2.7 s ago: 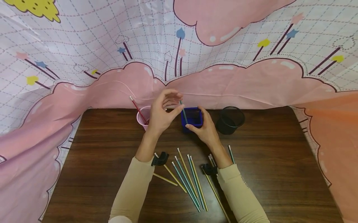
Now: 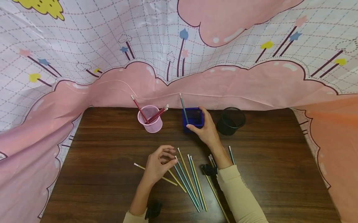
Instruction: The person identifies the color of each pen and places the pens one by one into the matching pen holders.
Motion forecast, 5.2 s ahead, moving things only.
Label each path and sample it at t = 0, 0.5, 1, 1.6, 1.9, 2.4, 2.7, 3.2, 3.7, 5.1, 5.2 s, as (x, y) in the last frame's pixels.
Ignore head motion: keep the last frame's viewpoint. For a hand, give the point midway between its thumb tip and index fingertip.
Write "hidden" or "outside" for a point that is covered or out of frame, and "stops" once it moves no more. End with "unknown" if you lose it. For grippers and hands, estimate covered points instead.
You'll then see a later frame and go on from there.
teal pencil with white eraser: (187, 181) (187, 181) (187, 181) (187, 181) (189, 182) (184, 172) (182, 170) (181, 160) (180, 153) (180, 122) (180, 118)
teal pencil with white eraser: (186, 187) (186, 187) (186, 187) (186, 190) (188, 187) (187, 178) stops
left hand: (178, 153) (178, 161) (178, 166) (179, 170) (179, 169) (176, 154) (173, 150) (173, 140) (173, 132) (172, 105) (170, 101)

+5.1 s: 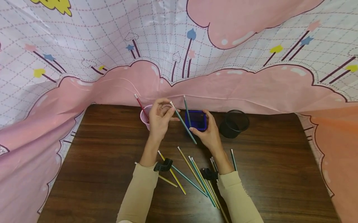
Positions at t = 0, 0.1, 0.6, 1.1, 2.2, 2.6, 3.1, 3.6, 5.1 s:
teal pencil with white eraser: (183, 123) (183, 119) (183, 116) (187, 108) (184, 108) (187, 117) stops
left hand: (176, 106) (174, 102) (174, 98) (178, 90) (178, 84) (183, 84) (179, 87) (173, 97) (172, 133)

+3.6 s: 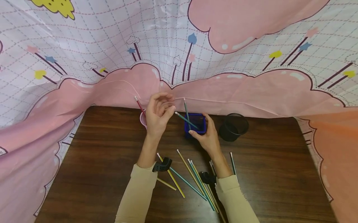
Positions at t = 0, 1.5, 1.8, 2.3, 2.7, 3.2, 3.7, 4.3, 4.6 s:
left hand: (173, 101) (172, 136) (173, 140) (175, 151) (176, 155) (180, 162) (183, 171) stops

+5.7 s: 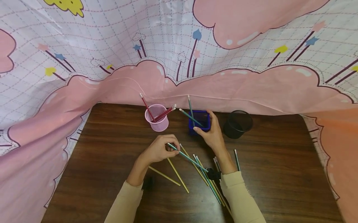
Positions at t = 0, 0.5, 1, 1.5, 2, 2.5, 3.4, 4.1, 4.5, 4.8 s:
teal pencil with white eraser: (188, 158) (186, 149) (184, 135) (181, 128) (182, 118) (182, 117) (188, 116) (191, 116) stops
left hand: (181, 152) (179, 143) (176, 132) (175, 125) (175, 116) (177, 114) (186, 112) (186, 113) (187, 122) (186, 126)

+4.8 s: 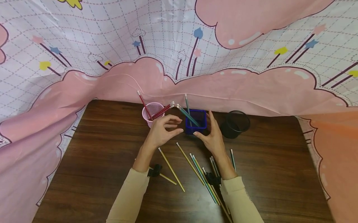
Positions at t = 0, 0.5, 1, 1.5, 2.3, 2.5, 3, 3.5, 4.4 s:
teal pencil with white eraser: (234, 164) (234, 164) (234, 164) (234, 164) (234, 164) (234, 164) (234, 164) (239, 176) (231, 170)
left hand: (184, 125) (186, 124) (187, 120) (192, 118) (193, 117) stops
right hand: (204, 122) (209, 125) (211, 130) (214, 137) (220, 144) (224, 146) (231, 147) (236, 155) (231, 147)

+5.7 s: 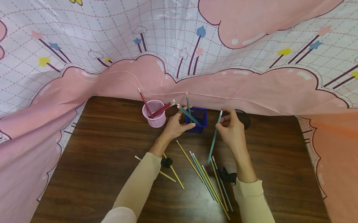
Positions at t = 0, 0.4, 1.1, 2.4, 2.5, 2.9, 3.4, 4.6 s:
teal pencil with white eraser: (215, 137) (213, 129) (215, 112) (202, 109) stops
right hand: (222, 117) (223, 110) (228, 96) (224, 94) (225, 95) (226, 101) (225, 108) (227, 132)

